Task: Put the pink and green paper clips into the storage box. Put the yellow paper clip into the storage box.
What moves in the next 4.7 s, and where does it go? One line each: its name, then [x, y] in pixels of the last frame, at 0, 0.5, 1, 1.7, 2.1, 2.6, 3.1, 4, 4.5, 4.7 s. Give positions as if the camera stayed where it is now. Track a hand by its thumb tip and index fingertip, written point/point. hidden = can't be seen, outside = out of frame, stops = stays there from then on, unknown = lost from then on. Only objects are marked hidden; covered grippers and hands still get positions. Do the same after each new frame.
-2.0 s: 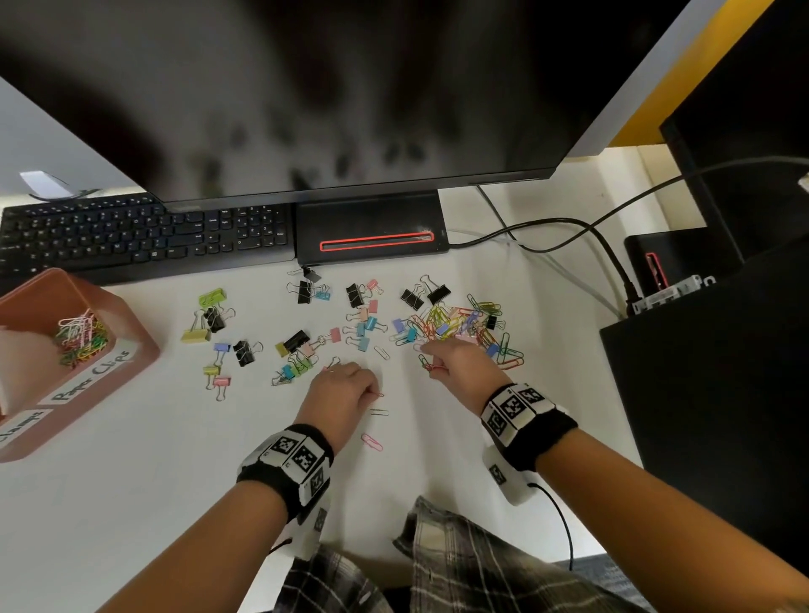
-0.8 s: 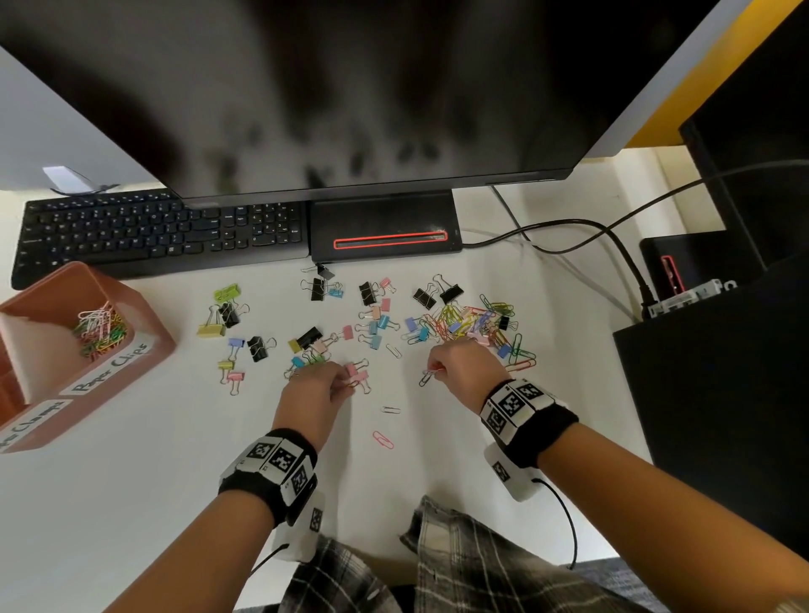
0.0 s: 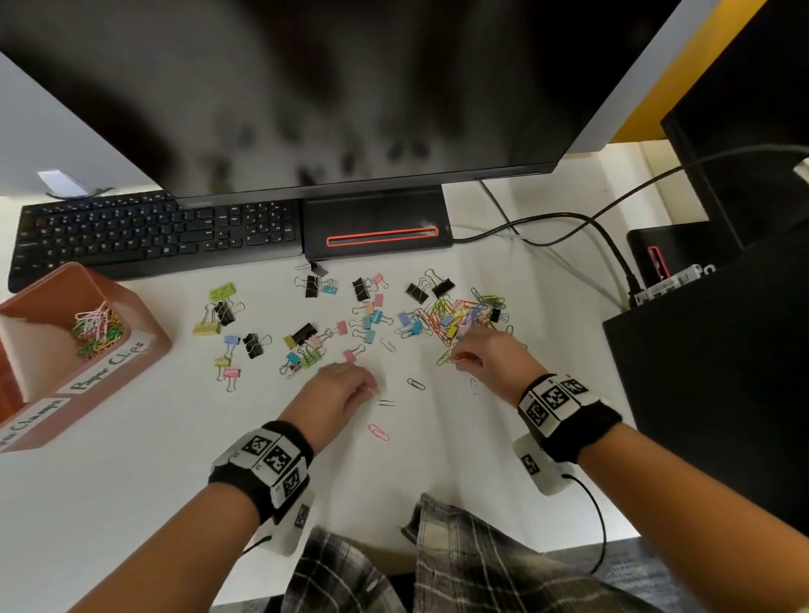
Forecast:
green paper clip: [416, 383] [416, 383] [416, 383] [424, 384] [292, 352] hidden hidden hidden hidden hidden
yellow paper clip: [445, 358] [438, 359] [433, 364] [444, 358] [334, 331] [42, 322] hidden hidden hidden hidden
left hand: [368, 392]/[373, 385] [386, 396]/[388, 397] [378, 432]/[385, 408] [399, 376]/[420, 366] [283, 358]/[290, 355] [44, 343]/[53, 336] [228, 376]/[238, 363] [380, 429]/[376, 427] [389, 340]/[395, 326] [389, 339]/[389, 344]
right hand: [456, 362]/[453, 359] [447, 360]/[444, 360] [447, 356]/[439, 357] [454, 352]/[451, 354] [348, 327]/[344, 328] [47, 328]/[47, 305] [352, 367]/[346, 350] [464, 381]/[460, 381] [439, 319]/[433, 302] [446, 331]/[436, 318]

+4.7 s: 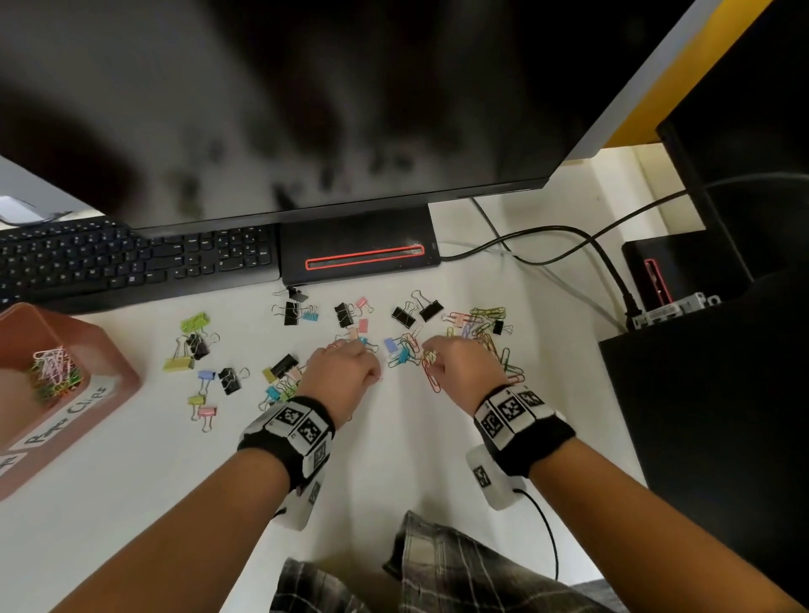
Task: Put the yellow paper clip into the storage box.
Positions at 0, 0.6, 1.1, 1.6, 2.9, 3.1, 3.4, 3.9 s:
bunch of yellow and green paper clips: hidden hidden hidden [479, 337] [475, 339] [457, 330] [288, 320] outside
blue paper clip: hidden hidden hidden [449, 368] [454, 365] [409, 340] [188, 342] hidden
left hand: [374, 370]/[375, 374] [439, 359]/[432, 357] [426, 378]/[426, 379] [419, 365]/[422, 358] [410, 374]/[434, 353] [391, 355]/[407, 346] [197, 346]/[198, 348] outside
right hand: [435, 359]/[424, 344] [485, 325]/[484, 325] [473, 366]/[463, 352] [482, 341]/[479, 339] [473, 344]/[466, 339] [455, 335]/[450, 330] [282, 332]/[273, 325] outside

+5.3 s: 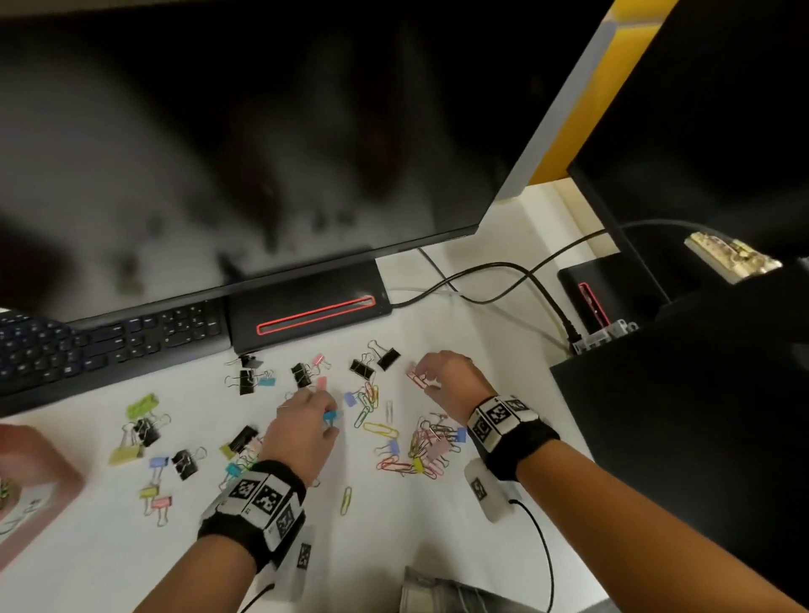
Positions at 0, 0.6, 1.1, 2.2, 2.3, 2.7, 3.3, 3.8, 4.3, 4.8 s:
bunch of pink and red paper clips: [421, 380] [390, 395] [393, 416] [386, 424] [386, 421] [362, 389] [365, 393] [369, 384] [389, 399] [402, 418]
large yellow paper clip: [380, 430] [380, 430] [380, 430] [380, 430] [380, 430] [367, 452] [346, 453] [352, 488] [346, 480] [355, 496]
left hand: [335, 425]/[336, 409] [357, 406]/[354, 403] [350, 420]/[352, 422] [337, 401]/[341, 403] [343, 411]/[347, 400] [364, 446]/[366, 439] [340, 456]/[339, 446] [349, 491]/[347, 480] [343, 477]/[339, 478] [353, 494]/[351, 481]
right hand: [432, 387]/[417, 374] [403, 392]/[384, 393] [397, 415]/[394, 410] [398, 417]/[390, 419] [393, 414]/[387, 415] [378, 385]/[362, 380] [372, 396]/[362, 374] [367, 386]/[372, 382] [382, 400]/[380, 397] [396, 426]/[394, 422]

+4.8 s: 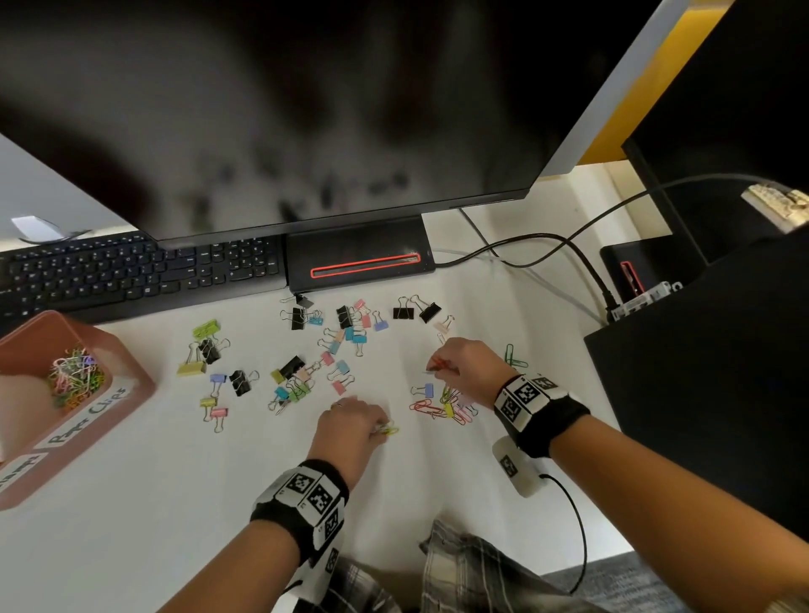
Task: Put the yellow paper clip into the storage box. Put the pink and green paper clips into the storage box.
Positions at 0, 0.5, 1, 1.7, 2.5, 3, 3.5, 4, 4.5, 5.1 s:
bunch of pink and red paper clips: [439, 364] [435, 373] [192, 368] hidden hidden hidden hidden hidden hidden hidden
large yellow paper clip: [388, 430] [392, 435] [86, 376] hidden hidden hidden hidden hidden hidden hidden
left hand: [387, 427]/[385, 417] [373, 427]/[383, 418] [107, 381]/[92, 391] [147, 382]/[152, 375] [474, 419]/[468, 372] [448, 382]/[444, 373] [431, 408]/[434, 394] [423, 401]/[428, 391] [448, 421]/[443, 402] [416, 414]/[420, 395]
right hand: [433, 369]/[430, 368] [434, 376]/[424, 375] [198, 369]/[189, 367] [217, 385]/[207, 359] [474, 395]/[465, 361] [479, 365]/[476, 350] [506, 362]/[514, 341] [496, 415]/[494, 385] [523, 379]/[527, 348] [480, 397]/[472, 363]

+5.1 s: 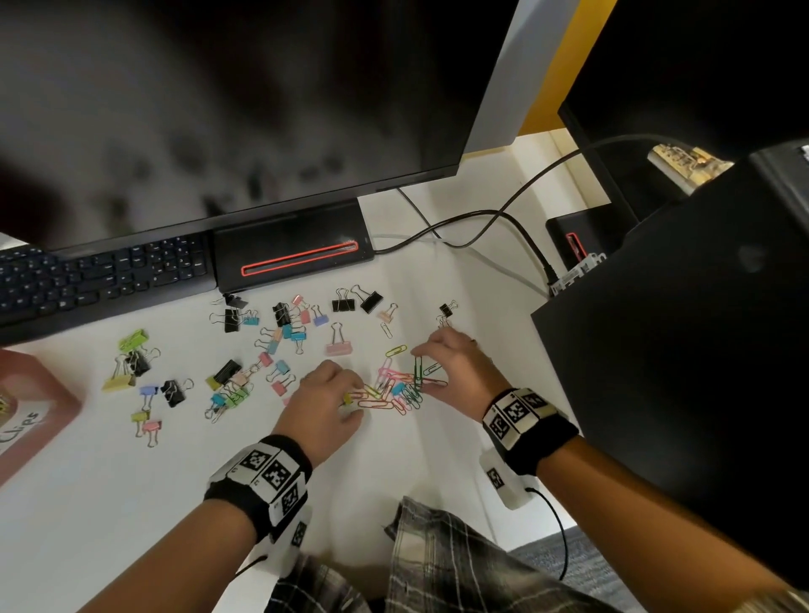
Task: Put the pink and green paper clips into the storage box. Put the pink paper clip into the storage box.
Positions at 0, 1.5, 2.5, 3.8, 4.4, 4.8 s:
bunch of pink paper clips: [377, 394] [389, 378] outside hidden hidden hidden
bunch of green and pink paper clips: [416, 377] [405, 378] [99, 355] hidden hidden hidden
left hand: [358, 410]/[362, 389] [385, 377]/[386, 376] outside [353, 393]/[360, 371] [359, 385]/[363, 383] [338, 371]/[331, 365]
right hand: [424, 386]/[414, 351] [418, 374]/[409, 373] [101, 363]/[86, 364] [437, 390]/[423, 373] [410, 396]/[400, 385] [401, 386]/[399, 386]

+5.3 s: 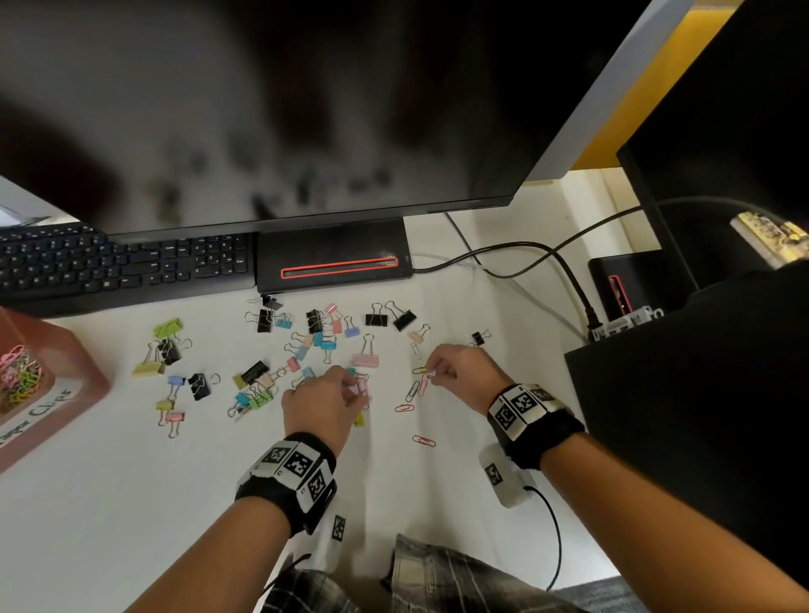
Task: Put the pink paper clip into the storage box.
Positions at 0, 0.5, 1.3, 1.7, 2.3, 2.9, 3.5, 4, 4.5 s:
small pink and green paper clips: [363, 391] [369, 383] [407, 410] [404, 401] [417, 395] [385, 407] stops
left hand: [367, 386]/[352, 379] [360, 377]/[351, 381] [410, 400]/[406, 399] [407, 401]/[405, 391] [415, 389]/[412, 389] [377, 405]/[376, 402] [374, 405]/[372, 400] [374, 402]/[368, 402] [370, 405]/[366, 413]
right hand: [435, 377]/[429, 371] [433, 381]/[431, 380] [441, 399]/[437, 399] [481, 377]/[477, 374] [465, 394]/[467, 394] [417, 372]/[414, 356] [415, 386]/[408, 386] [424, 441]/[419, 427] [426, 434]/[421, 428]

